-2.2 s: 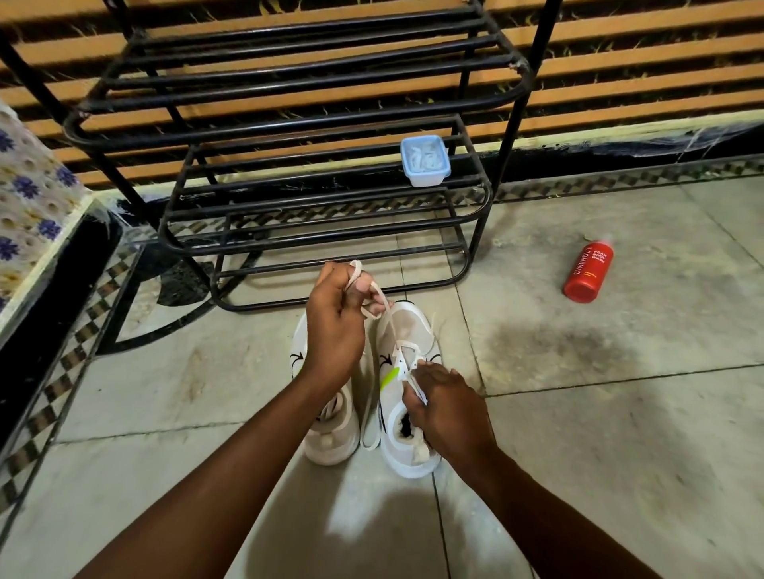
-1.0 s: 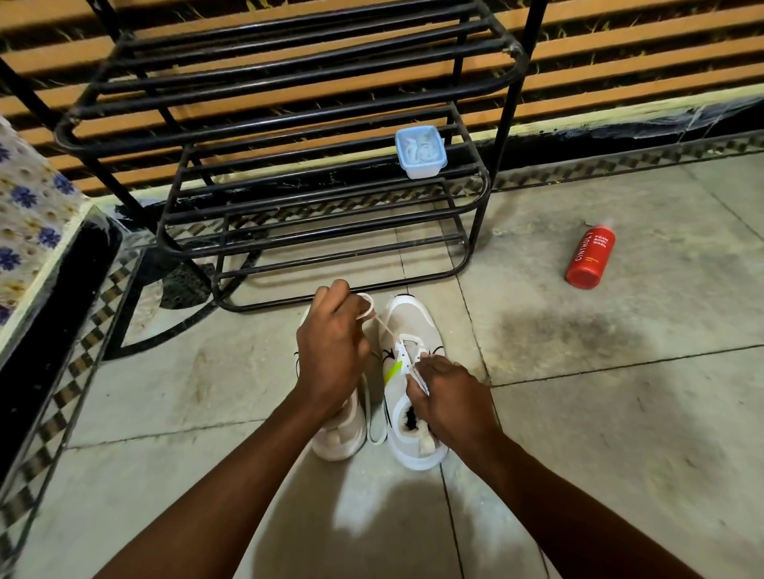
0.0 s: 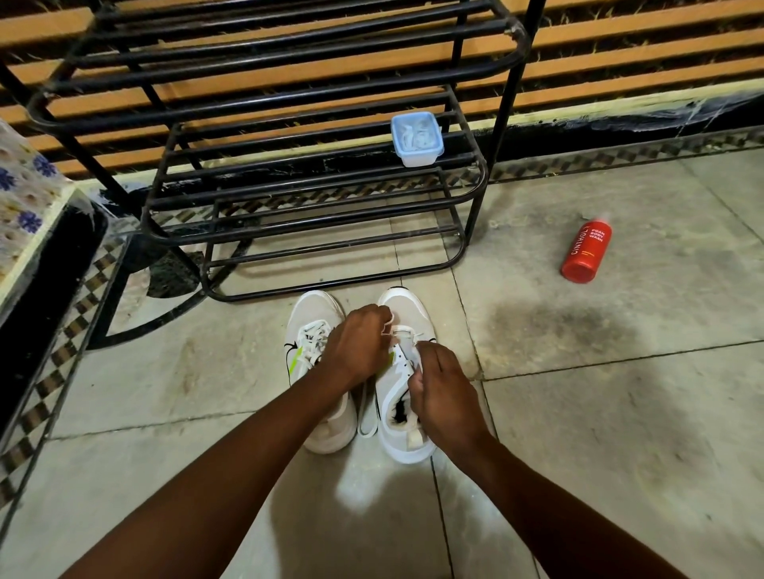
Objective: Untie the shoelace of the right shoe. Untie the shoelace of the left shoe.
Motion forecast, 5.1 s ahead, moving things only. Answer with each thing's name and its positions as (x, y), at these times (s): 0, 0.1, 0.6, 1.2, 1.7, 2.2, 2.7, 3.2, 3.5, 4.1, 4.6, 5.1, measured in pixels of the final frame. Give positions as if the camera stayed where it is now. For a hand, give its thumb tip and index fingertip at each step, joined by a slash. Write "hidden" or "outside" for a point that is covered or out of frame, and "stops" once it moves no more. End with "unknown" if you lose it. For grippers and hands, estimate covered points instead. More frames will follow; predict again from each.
white shoelace: (388, 332) (387, 331) (386, 334) (381, 333) (365, 313) (345, 274) (378, 300) (398, 261) (462, 297) (516, 331) (510, 335) (503, 332)
left hand: (392, 337)/(389, 334) (387, 338)/(389, 337) (382, 335)/(383, 334) (377, 327)/(386, 328) (369, 272)/(397, 270) (322, 210)/(355, 203) (361, 283)/(384, 293) (389, 209)/(409, 220) (456, 255)/(469, 269) (501, 334)/(511, 319) (498, 350)/(501, 339) (405, 365)/(421, 339)
right hand: (416, 373)/(416, 350) (416, 373)/(416, 351) (417, 372)/(417, 352) (417, 375)/(418, 352) (395, 350)/(404, 318) (376, 339)/(366, 338) (411, 268)/(405, 263) (395, 340)/(390, 331) (485, 310)/(481, 315) (558, 354)/(534, 330) (536, 357)/(524, 336) (456, 373)/(462, 356)

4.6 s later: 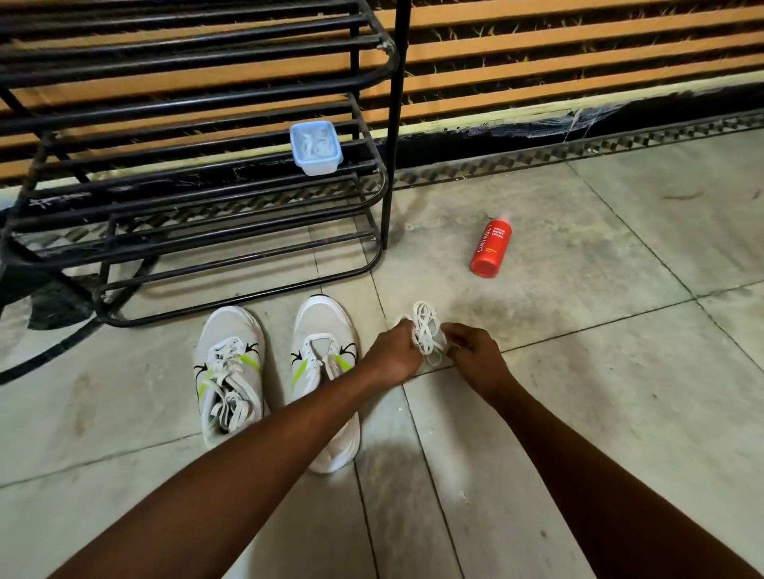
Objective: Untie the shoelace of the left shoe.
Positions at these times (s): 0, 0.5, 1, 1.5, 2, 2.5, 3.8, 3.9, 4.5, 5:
white sneaker with lime stripes: (325, 377) (328, 381) (337, 365) (324, 365) stops
white sneaker with lime stripes: (230, 382) (230, 382) (230, 382) (230, 382) (229, 394) (237, 411) stops
white shoelace: (228, 380) (228, 380) (228, 380) (228, 380) (228, 380) (228, 380) (233, 402) (237, 398) (227, 390) (240, 401)
left hand: (412, 348)/(416, 337) (316, 374)/(331, 346) (316, 374)/(313, 367) (235, 391)/(245, 370) (206, 423)/(207, 399) (212, 439)/(211, 397) (214, 393)/(225, 385) (225, 393)/(229, 393) (186, 349)/(186, 359) (219, 390)/(221, 389)
right hand: (448, 351)/(438, 331) (370, 375)/(374, 358) (353, 378)/(357, 364) (328, 376)/(323, 360) (252, 407)/(240, 383) (250, 415)/(244, 387) (250, 410)/(246, 390) (249, 410)/(246, 389) (261, 407)/(259, 381) (254, 407)/(252, 385)

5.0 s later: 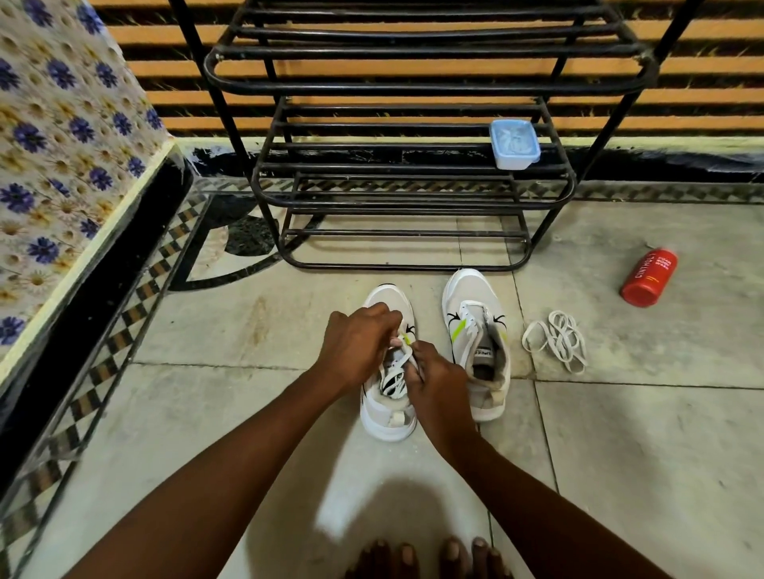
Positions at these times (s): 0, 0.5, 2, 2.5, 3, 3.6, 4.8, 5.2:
white shoelace: (396, 353) (386, 341) (386, 352) (391, 337) (395, 340) (395, 340) (396, 343) (400, 337)
left hand: (386, 338)/(389, 338) (368, 291)/(368, 297) (371, 368)/(379, 330) (385, 373)/(375, 331) stops
right hand: (412, 362)/(409, 343) (419, 363)/(412, 348) (411, 365)/(392, 341) (415, 336)/(410, 317) (397, 338)/(400, 336) (405, 343)/(411, 347) (405, 350)/(401, 330) (418, 336)/(428, 343)

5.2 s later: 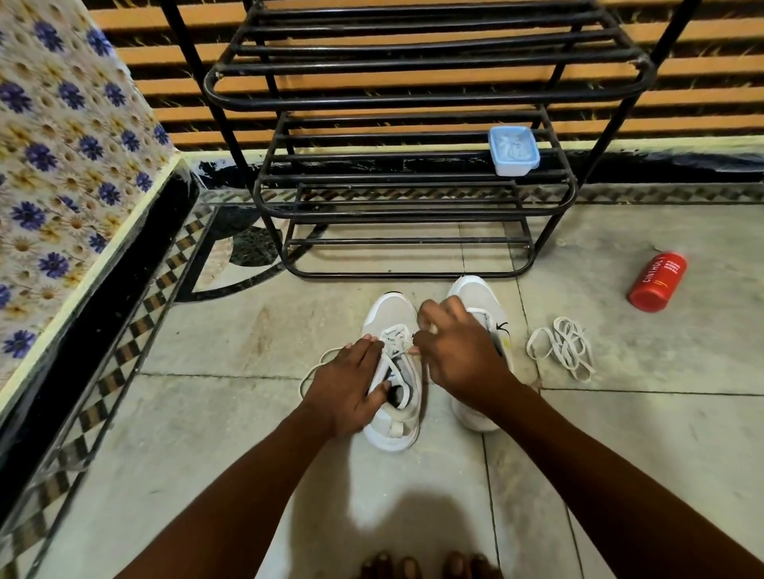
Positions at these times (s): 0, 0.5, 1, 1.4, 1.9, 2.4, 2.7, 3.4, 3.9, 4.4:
left hand: (387, 380)/(377, 344) (384, 383)/(377, 345) (386, 382)/(378, 347) (386, 381)/(380, 343) (387, 383)/(380, 345) (388, 373)/(380, 342) (390, 375)/(379, 341) (393, 350)/(388, 350) (376, 328)/(374, 322) (386, 325)/(398, 331)
right hand: (417, 346)/(429, 352) (435, 309)/(439, 334) (444, 360)/(440, 358) (468, 297)/(456, 313) (421, 356)/(428, 360) (428, 362)/(445, 369) (434, 350)/(458, 354) (411, 380)/(415, 363) (413, 377)/(413, 354) (419, 374)/(413, 357)

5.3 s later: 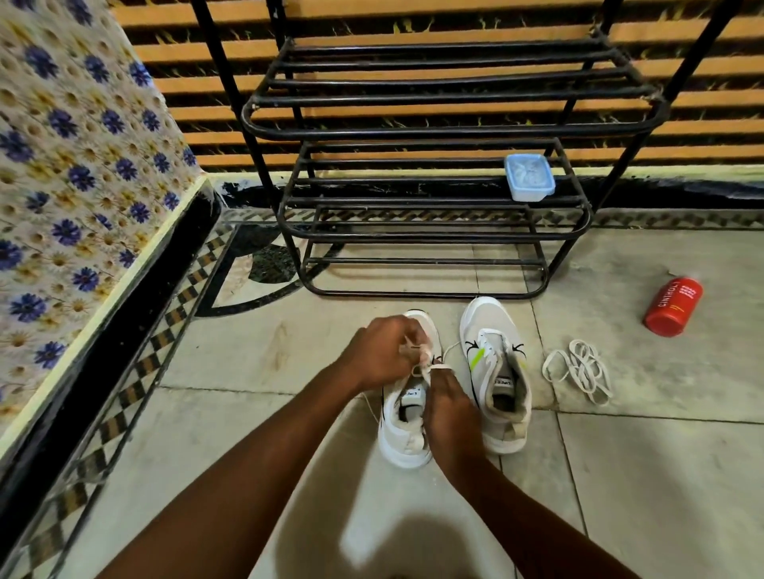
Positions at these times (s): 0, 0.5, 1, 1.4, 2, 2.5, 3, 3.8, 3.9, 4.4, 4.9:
white shoelace: (425, 359) (433, 360) (401, 331) (426, 364) (399, 348) (409, 357) (373, 357) (410, 359) stops
left hand: (424, 359)/(423, 349) (403, 385)/(403, 376) (358, 258)/(360, 264) (418, 367)/(411, 367) (350, 284)/(357, 298) (400, 359)/(395, 362) (360, 361)/(347, 357) (417, 414)/(405, 353) (417, 414)/(405, 357) stops
right hand: (433, 394)/(433, 382) (435, 391)/(430, 385) (437, 403)/(437, 374) (435, 391)/(437, 375) (425, 422)/(430, 386) (420, 390)/(422, 369) (438, 397)/(427, 359) (433, 380)/(425, 362) (436, 369)/(429, 356) (428, 361)/(422, 349) (422, 348)/(425, 353)

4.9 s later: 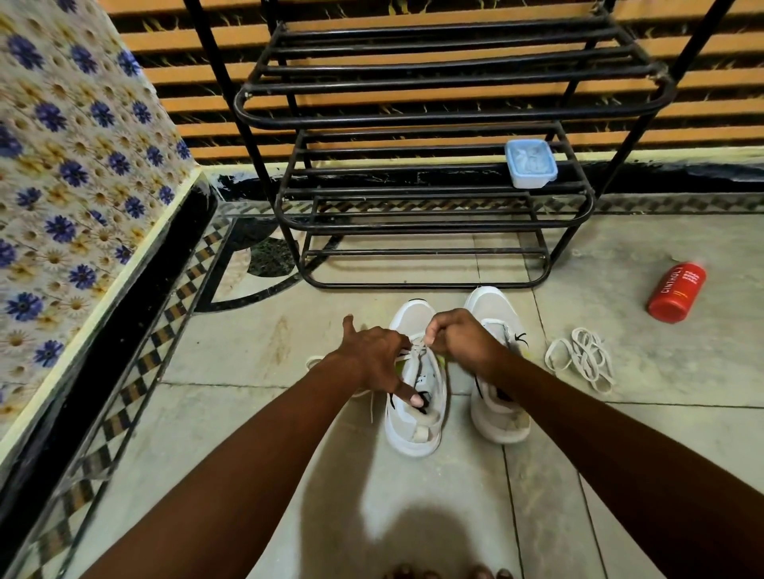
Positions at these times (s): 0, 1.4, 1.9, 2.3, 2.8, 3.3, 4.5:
white shoelace: (417, 347) (420, 350) (426, 346) (427, 345) (430, 344) (438, 348) (431, 346)
right hand: (424, 340)/(427, 345) (431, 353)/(431, 338) (454, 329)/(448, 336) (448, 321)/(447, 326) (454, 331)/(445, 337) (467, 307)/(465, 312) (462, 346)/(472, 351)

